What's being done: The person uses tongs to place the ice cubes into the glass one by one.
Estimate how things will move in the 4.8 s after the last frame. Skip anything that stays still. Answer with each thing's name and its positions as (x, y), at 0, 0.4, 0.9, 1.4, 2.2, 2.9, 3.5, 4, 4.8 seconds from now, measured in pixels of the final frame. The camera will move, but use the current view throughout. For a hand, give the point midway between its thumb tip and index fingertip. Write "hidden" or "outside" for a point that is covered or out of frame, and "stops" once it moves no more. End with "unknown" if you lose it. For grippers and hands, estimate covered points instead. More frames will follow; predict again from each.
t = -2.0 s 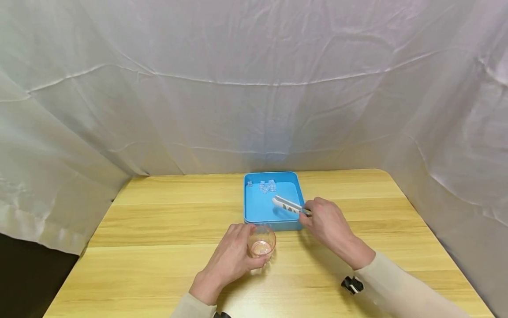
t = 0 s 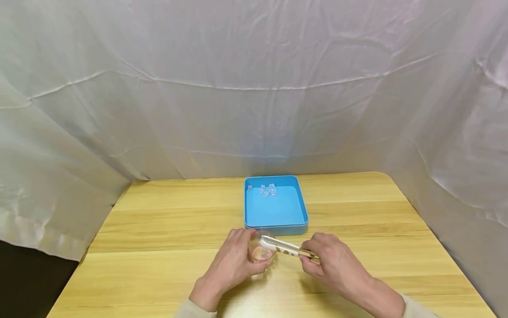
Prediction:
white and gold tongs: (288, 247) (288, 247) (288, 248) (288, 248) (288, 249) (288, 248) (294, 226) (297, 206) (290, 196)
clear ice cube: (264, 239) (264, 239) (264, 239) (263, 240) (261, 255) stops
right hand: (303, 255) (303, 255) (303, 255) (303, 256) (303, 256) (304, 257) (307, 235) (309, 213) (302, 204)

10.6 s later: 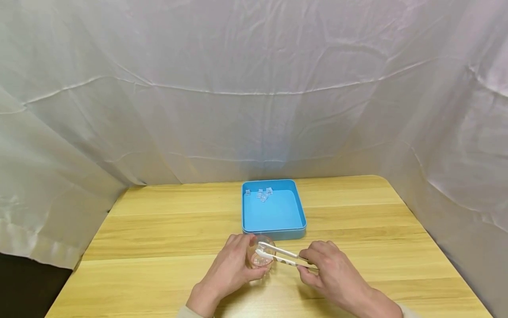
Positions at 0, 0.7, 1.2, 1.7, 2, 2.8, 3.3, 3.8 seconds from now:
white and gold tongs: (287, 256) (287, 257) (287, 256) (286, 255) (285, 255) (291, 218) (286, 207) hidden
right hand: (301, 264) (301, 263) (301, 264) (300, 264) (299, 263) (303, 226) (299, 215) unknown

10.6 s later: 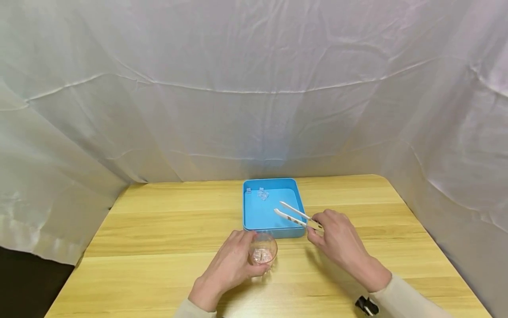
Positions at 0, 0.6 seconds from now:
white and gold tongs: (299, 217) (294, 205)
right hand: (313, 224) (307, 211)

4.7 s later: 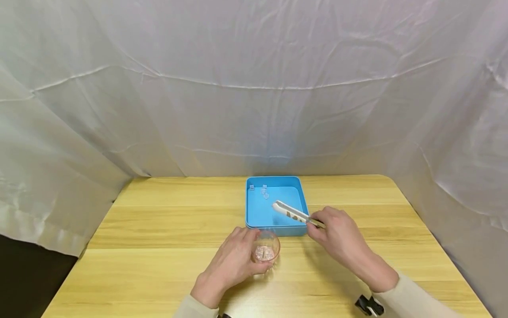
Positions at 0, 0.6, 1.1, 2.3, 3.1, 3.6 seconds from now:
white and gold tongs: (298, 215) (298, 248) (298, 252) (298, 251) (302, 238) (301, 224)
clear ice cube: (275, 204) (268, 237) (268, 240) hidden hidden hidden
right hand: (310, 223) (311, 257) (311, 261) (311, 260) (316, 247) (314, 233)

